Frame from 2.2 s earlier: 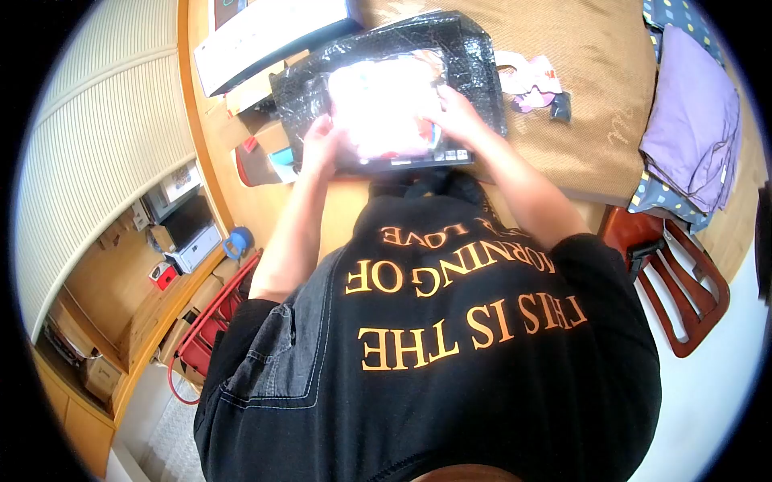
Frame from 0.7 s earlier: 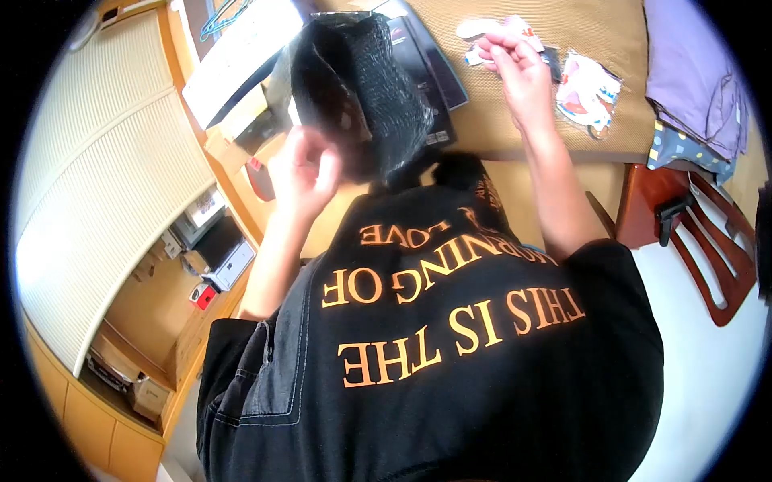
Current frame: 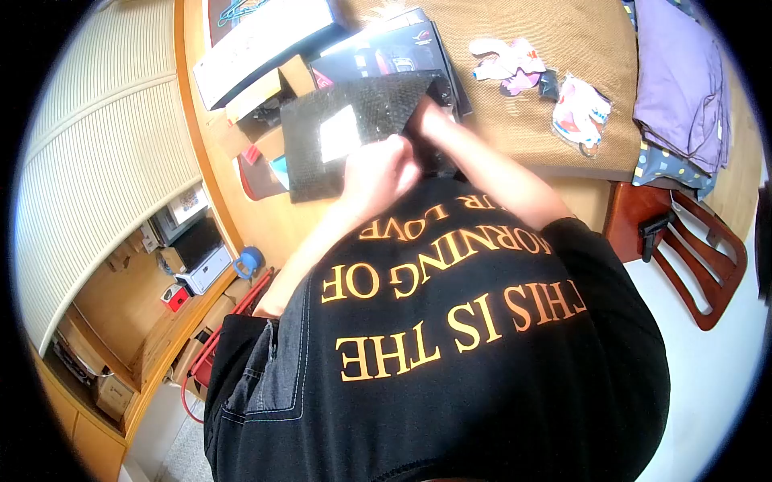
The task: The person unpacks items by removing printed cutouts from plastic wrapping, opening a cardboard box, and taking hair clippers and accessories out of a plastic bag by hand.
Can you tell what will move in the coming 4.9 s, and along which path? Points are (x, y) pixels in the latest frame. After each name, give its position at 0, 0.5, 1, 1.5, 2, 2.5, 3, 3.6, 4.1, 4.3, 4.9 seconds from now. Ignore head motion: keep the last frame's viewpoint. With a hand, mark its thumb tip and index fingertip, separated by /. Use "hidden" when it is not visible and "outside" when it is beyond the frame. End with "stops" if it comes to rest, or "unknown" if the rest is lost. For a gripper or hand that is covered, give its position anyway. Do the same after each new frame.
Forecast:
black bubble mailer with white label: (364, 133) (347, 85) (364, 88) (347, 86) (327, 97) (325, 123) (323, 130) (329, 140) (331, 175) (377, 142) (497, 61)
large brown bear print in clear wrap: hidden (455, 100) (537, 120) (551, 122) (436, 100) (427, 117) (399, 147) hidden hidden hidden hidden
left hand: (406, 157)/(403, 155) (390, 142)/(383, 136) (396, 122)/(391, 114) (332, 126)/(329, 106) (334, 145)/(322, 105) (305, 144)/(289, 112) (366, 163)/(378, 140) (368, 209)/(373, 203) (344, 248)/(347, 250) (369, 206)/(379, 201) (484, 96)/(495, 87)
right hand: (380, 102)/(366, 91) (491, 83)/(483, 66) (602, 130)/(601, 102) (629, 146)/(634, 125) (533, 95)/(530, 76) (460, 115)/(450, 95) (403, 123)/(396, 96) (361, 130)/(358, 125) (341, 147)/(338, 131) (341, 122)/(337, 106) (590, 135)/(592, 134)

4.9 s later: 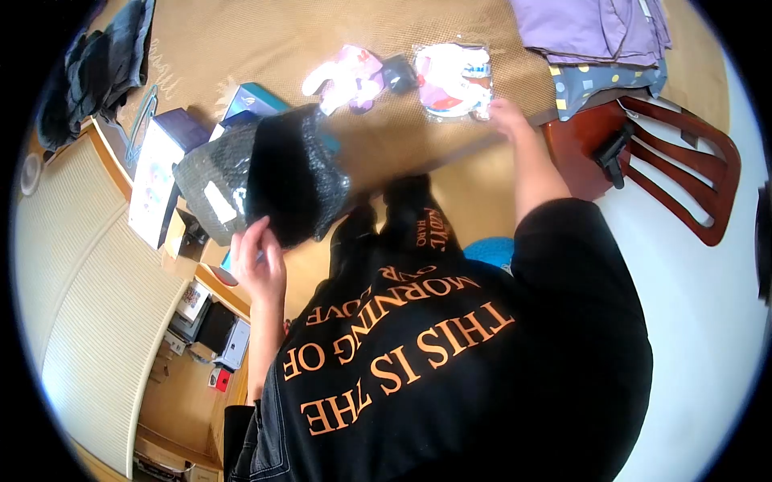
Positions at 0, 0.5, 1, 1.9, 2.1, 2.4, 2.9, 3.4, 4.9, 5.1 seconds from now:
black bubble mailer with white label: (263, 175) (263, 153) (252, 152) (224, 222) (221, 220) (218, 221) (234, 222) (224, 208) (189, 220) (188, 221)
white and red printed cutouts in clear wrap: (454, 82) (450, 79) (450, 77) (331, 210) (317, 197) (293, 196) hidden hidden hidden hidden
pink and purple printed cutouts: (346, 80) (346, 80) (346, 80) (346, 80) (346, 80) (346, 80) (346, 80) (346, 80) (268, 169) hidden
left hand: (265, 234)/(266, 220) (244, 216)/(243, 198) (233, 221)/(224, 196) (272, 247)/(264, 217) (273, 251)/(266, 222) (274, 251)/(262, 222) (285, 270)/(271, 244) (226, 259)/(203, 236) (229, 252)/(200, 225) (238, 261)/(213, 234)
right hand: (481, 107)/(486, 102) (463, 75)/(490, 67) (467, 80)/(469, 70) (335, 199)/(320, 190) (315, 196)/(300, 187) (285, 208)/(267, 202) (218, 222)/(210, 224) (283, 81)/(266, 81) (244, 225)/(247, 219) (247, 221)/(250, 215)

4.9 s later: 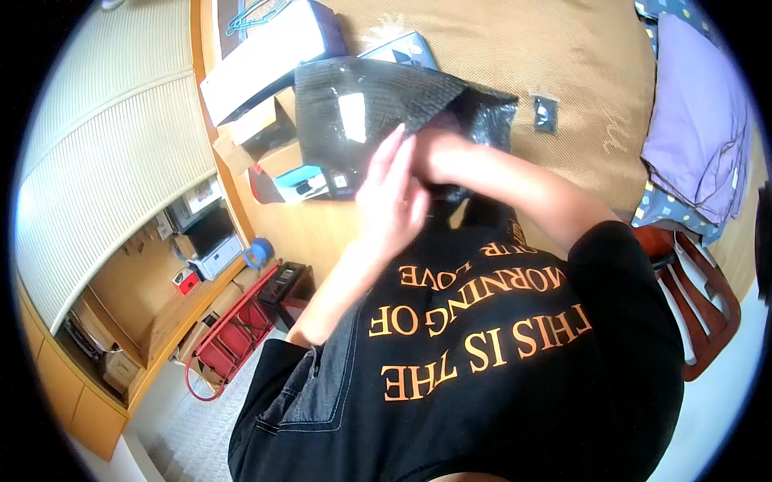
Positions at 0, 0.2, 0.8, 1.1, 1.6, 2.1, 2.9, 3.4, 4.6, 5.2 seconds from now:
black bubble mailer with white label: (392, 120) (381, 119) (413, 112) (439, 108) (446, 112) (410, 115) (457, 120) (564, 97) hidden hidden
small black plastic packet: (545, 113) (545, 113) (545, 113) (545, 113) (553, 96) hidden hidden hidden hidden hidden
left hand: (410, 182)/(410, 136) (410, 196)/(417, 155) (395, 173)/(393, 128) (389, 156)/(384, 108) (396, 155)/(393, 107) (431, 175)/(433, 128) (403, 234)/(401, 217) (355, 276)/(354, 261) (286, 317)/(287, 313) (237, 308)/(241, 306)
right hand: (402, 162)/(402, 157) (383, 157)/(385, 153) (475, 141)/(459, 135) (550, 114)/(569, 100) (566, 110)/(555, 76) (412, 144)/(410, 139) (546, 82)/(536, 74) (635, 106)/(621, 93) (244, 219)/(248, 213) (195, 249)/(197, 244)

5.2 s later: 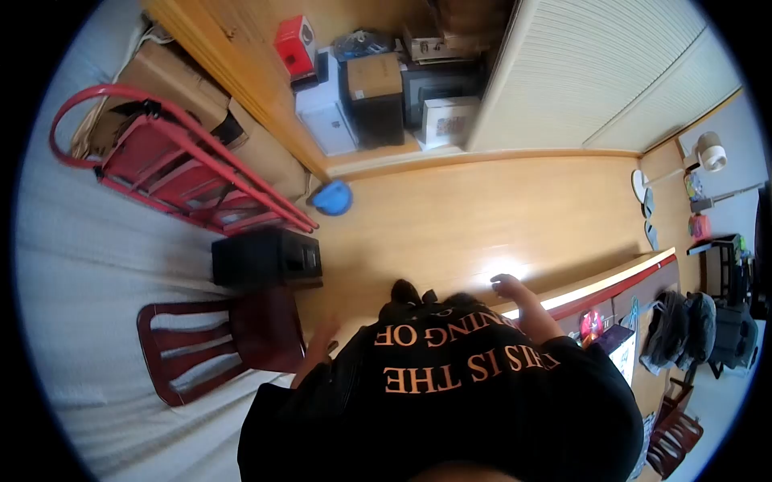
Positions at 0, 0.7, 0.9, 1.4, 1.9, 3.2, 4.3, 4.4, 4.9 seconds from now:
flat brown cardboard box with Chinese print: (374, 76) (374, 76) (374, 76) (374, 76) (369, 85) (534, 247) (513, 473) (522, 477) (566, 473)
left hand: (337, 316)/(335, 314) (353, 157)/(353, 158) (348, 117)/(349, 118) (355, 57)/(348, 58) (358, 56)/(361, 68) (526, 217)/(526, 225) (542, 460)/(543, 457) (549, 467)/(548, 464) (582, 460)/(577, 461)
right hand: (492, 285)/(489, 281) (481, 180)/(480, 179) (464, 146)/(463, 145) (401, 86)/(407, 89) (387, 76)/(400, 78) (526, 264)/(539, 284) outside outside outside

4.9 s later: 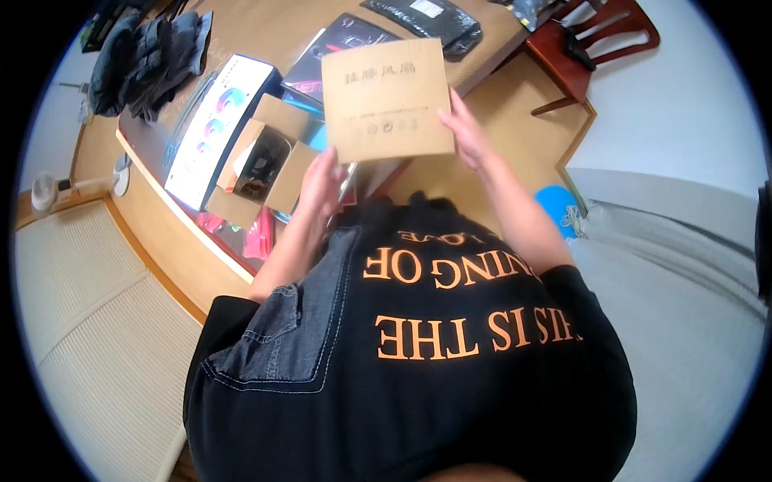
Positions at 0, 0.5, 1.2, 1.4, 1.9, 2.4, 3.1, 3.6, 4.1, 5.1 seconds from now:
flat brown cardboard box with Chinese print: (388, 100) (364, 65) (365, 76) (362, 71) (351, 84) (347, 94) (355, 81) (341, 69) (351, 109) (328, 92)
left hand: (328, 148)/(340, 147) (353, 108)/(348, 112) (353, 118)/(364, 122) (356, 111)/(362, 110) (344, 133)/(354, 129) (348, 138)/(344, 147) (354, 131)/(330, 130) (321, 104)/(300, 107) (351, 147)/(334, 139) (326, 114)/(296, 117)
right hand: (437, 111)/(443, 87) (405, 43)/(395, 36) (434, 74)/(412, 55) (430, 65)/(408, 49) (418, 77)/(399, 62) (411, 89)/(394, 69) (410, 49)/(399, 42) (395, 48)/(384, 29) (399, 93)/(383, 83) (372, 50)/(340, 39)

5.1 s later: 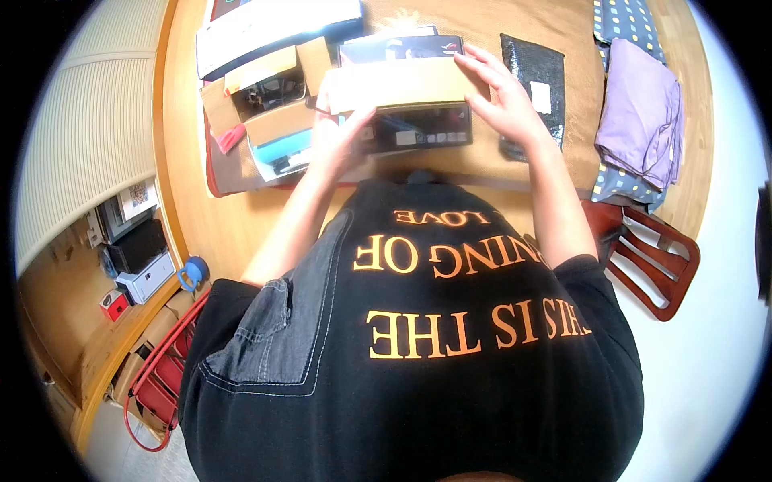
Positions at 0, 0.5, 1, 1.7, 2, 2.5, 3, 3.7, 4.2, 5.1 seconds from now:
flat brown cardboard box with Chinese print: (401, 84) (378, 88) (376, 83) (410, 85) (411, 86) (406, 90) (386, 95) (387, 85) (378, 83) (420, 61)
left hand: (373, 108)/(351, 80) (383, 110)/(344, 83) (374, 109)/(338, 86) (371, 114)/(340, 94) (371, 116)/(343, 92) (360, 113)/(328, 90) (363, 113)/(327, 80) (354, 88)/(337, 64) (343, 87)/(328, 69) (330, 269)/(325, 263)
right hand: (474, 95)/(461, 56) (429, 93)/(382, 64) (411, 88)/(363, 69) (400, 49)/(362, 36) (418, 34)/(408, 26) (416, 64)/(391, 39) (428, 120)/(401, 93) (427, 116)/(395, 91) (410, 109)/(382, 76) (454, 50)/(457, 28)

